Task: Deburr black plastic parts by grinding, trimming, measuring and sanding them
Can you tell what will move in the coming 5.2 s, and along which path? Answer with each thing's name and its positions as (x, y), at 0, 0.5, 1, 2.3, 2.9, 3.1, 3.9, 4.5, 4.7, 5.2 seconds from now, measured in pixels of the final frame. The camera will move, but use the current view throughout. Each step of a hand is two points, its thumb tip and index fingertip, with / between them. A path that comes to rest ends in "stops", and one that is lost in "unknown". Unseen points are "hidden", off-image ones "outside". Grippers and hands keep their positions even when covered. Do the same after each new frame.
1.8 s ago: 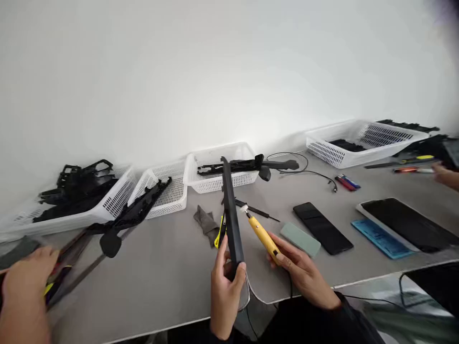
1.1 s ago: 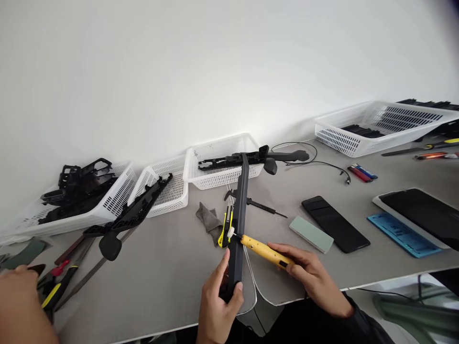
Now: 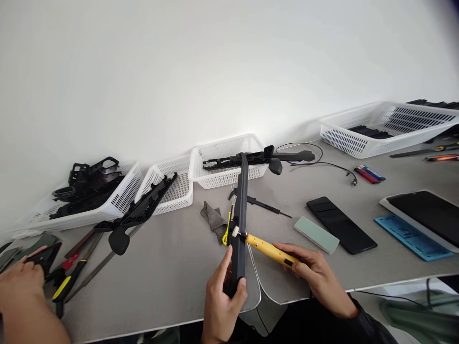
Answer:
long black plastic trim part: (240, 225) (241, 223) (242, 222) (239, 222) (214, 227) (217, 225) (227, 222) stops
yellow rotary grinder: (269, 249) (269, 249) (269, 248) (269, 249) (265, 274) (264, 271) (267, 258) (274, 237) (286, 233) (266, 270)
left hand: (238, 277)/(230, 248) (238, 277)/(232, 248) (238, 277)/(232, 247) (239, 275)/(229, 247) (212, 260)/(205, 242) unknown
right hand: (289, 263)/(271, 248) (286, 261)/(272, 247) (286, 261)/(272, 246) (286, 259)/(272, 245) (286, 273)/(271, 262) (283, 269)/(270, 259) (283, 261)/(270, 253) (292, 246)/(282, 235) (298, 251)/(287, 223) (269, 282)/(257, 258)

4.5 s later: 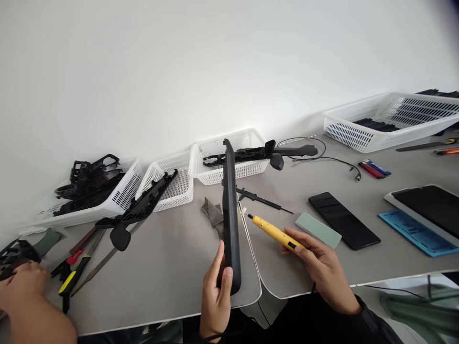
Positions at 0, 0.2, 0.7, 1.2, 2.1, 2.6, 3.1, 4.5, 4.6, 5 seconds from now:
long black plastic trim part: (230, 216) (225, 215) (228, 215) (230, 214) (233, 214) (237, 214) (241, 215) (237, 214) (234, 214) (223, 214)
yellow rotary grinder: (275, 233) (288, 229) (266, 264) (256, 267) (251, 241) (255, 223) (260, 198) (255, 251) (255, 261) (266, 294)
left hand: (227, 267)/(222, 244) (225, 266)/(216, 243) (231, 264)/(227, 245) (232, 265)/(228, 245) (232, 268)/(227, 245) (234, 269)/(231, 247) (236, 270)/(233, 248) (234, 270)/(230, 247) (232, 268)/(230, 246) (226, 262)/(225, 243)
right hand: (294, 242)/(283, 230) (299, 247)/(288, 219) (270, 277)/(258, 254) (260, 279)/(250, 254) (255, 246)/(247, 230) (257, 226)/(250, 212) (260, 202)/(254, 189) (259, 261)/(252, 238) (259, 272)/(252, 245) (273, 309)/(262, 274)

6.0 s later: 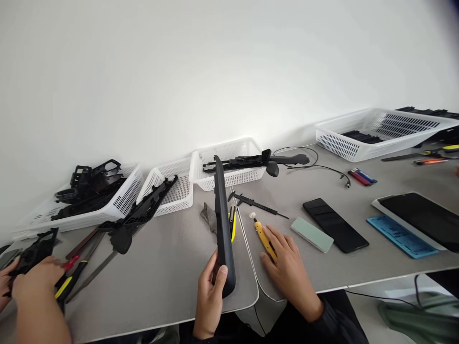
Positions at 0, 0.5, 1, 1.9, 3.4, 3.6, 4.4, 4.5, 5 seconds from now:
long black plastic trim part: (223, 225) (217, 225) (207, 227) (196, 231) (239, 251) (244, 258) (228, 267) (232, 282) (241, 293)
yellow rotary grinder: (265, 241) (266, 239) (261, 249) stops
gray cloth: (209, 218) (209, 218) (209, 218) (199, 228) (230, 229) (233, 233) (231, 254) (231, 250) (227, 241)
left hand: (224, 263)/(222, 246) (235, 272)/(224, 248) (231, 270)/(216, 248) (220, 269)/(206, 246) (242, 324)/(238, 273) (243, 316)/(236, 267) (215, 248)/(231, 231) (219, 258)/(232, 238) (226, 273)/(236, 252)
right hand: (266, 250)/(260, 227) (272, 248)/(265, 241) (283, 227)/(278, 217) (217, 218)/(217, 222) (242, 244)/(229, 232) (240, 253)/(231, 241) (242, 292)/(219, 272) (241, 283)/(218, 263) (233, 256)/(212, 235)

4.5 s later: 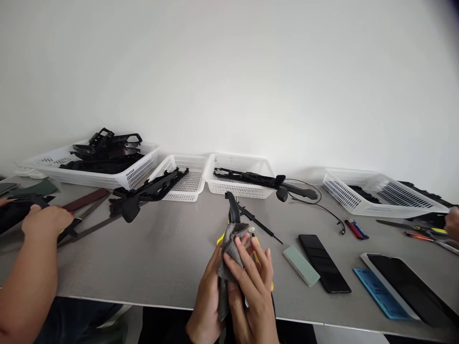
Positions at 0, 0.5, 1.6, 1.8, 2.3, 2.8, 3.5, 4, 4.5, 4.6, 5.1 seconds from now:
long black plastic trim part: (228, 277) (231, 292) (196, 257) (214, 254) (226, 250) (230, 244) (228, 242) stops
gray cloth: (232, 248) (232, 239) (213, 256) stops
black caliper: (258, 223) (258, 223) (258, 223) (258, 223) (253, 217) (254, 217) (237, 229) (238, 227) (237, 232) stops
left hand: (223, 251)/(235, 239) (224, 268)/(233, 254) unknown
right hand: (234, 282)/(222, 255) (237, 253)/(227, 228) (202, 303)/(201, 267) (210, 296)/(218, 257) (252, 218)/(252, 213) (254, 219)/(255, 219) (233, 227)/(236, 238) (235, 224)/(247, 243) (231, 231)/(241, 241) (231, 231)/(239, 240) (233, 234)/(230, 238)

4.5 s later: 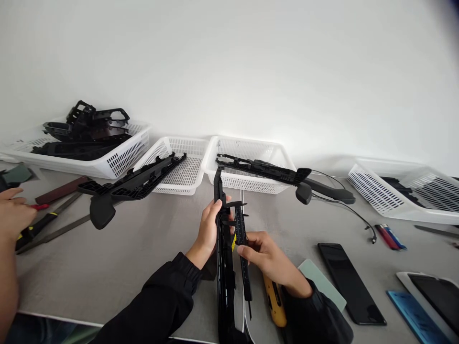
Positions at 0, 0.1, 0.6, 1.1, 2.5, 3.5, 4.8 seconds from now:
long black plastic trim part: (225, 258) (226, 258) (226, 258) (225, 257) (223, 258) (224, 257) (226, 195)
black caliper: (242, 250) (244, 250) (242, 252) (243, 252) (248, 250) (238, 269) (271, 237)
right hand: (234, 245)/(246, 257) (235, 246)/(243, 256) (237, 252)/(232, 251) (238, 251)/(233, 249) (242, 250)/(239, 247) (233, 270)/(226, 276) (262, 219)/(259, 242)

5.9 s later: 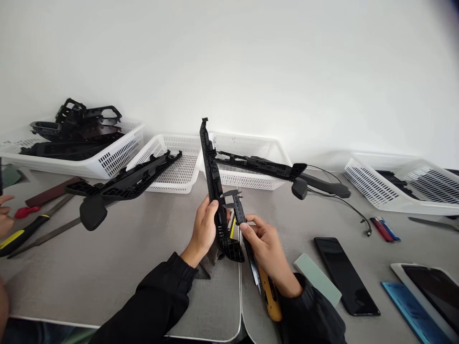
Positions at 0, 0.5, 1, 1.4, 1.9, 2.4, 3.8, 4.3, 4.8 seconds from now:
long black plastic trim part: (214, 189) (215, 189) (214, 188) (215, 188) (215, 188) (215, 187) (215, 187) (217, 187) (222, 197)
black caliper: (245, 235) (246, 237) (247, 237) (246, 235) (246, 236) (246, 236) (256, 229) (256, 227) (250, 233)
left hand: (220, 197)/(227, 192) (220, 198)/(227, 192) (219, 198)/(226, 198) (219, 198)/(226, 194) (219, 199)/(227, 195) (219, 199)/(227, 196) (219, 197)/(225, 207) (213, 195)/(226, 211) (222, 197)/(230, 200)
right hand: (241, 222)/(239, 230) (242, 223)/(247, 237) (242, 224)/(241, 233) (243, 221)/(249, 237) (242, 223)/(244, 236) (242, 223)/(244, 235) (256, 215)/(265, 237) (260, 216)/(267, 239) (246, 217)/(257, 234)

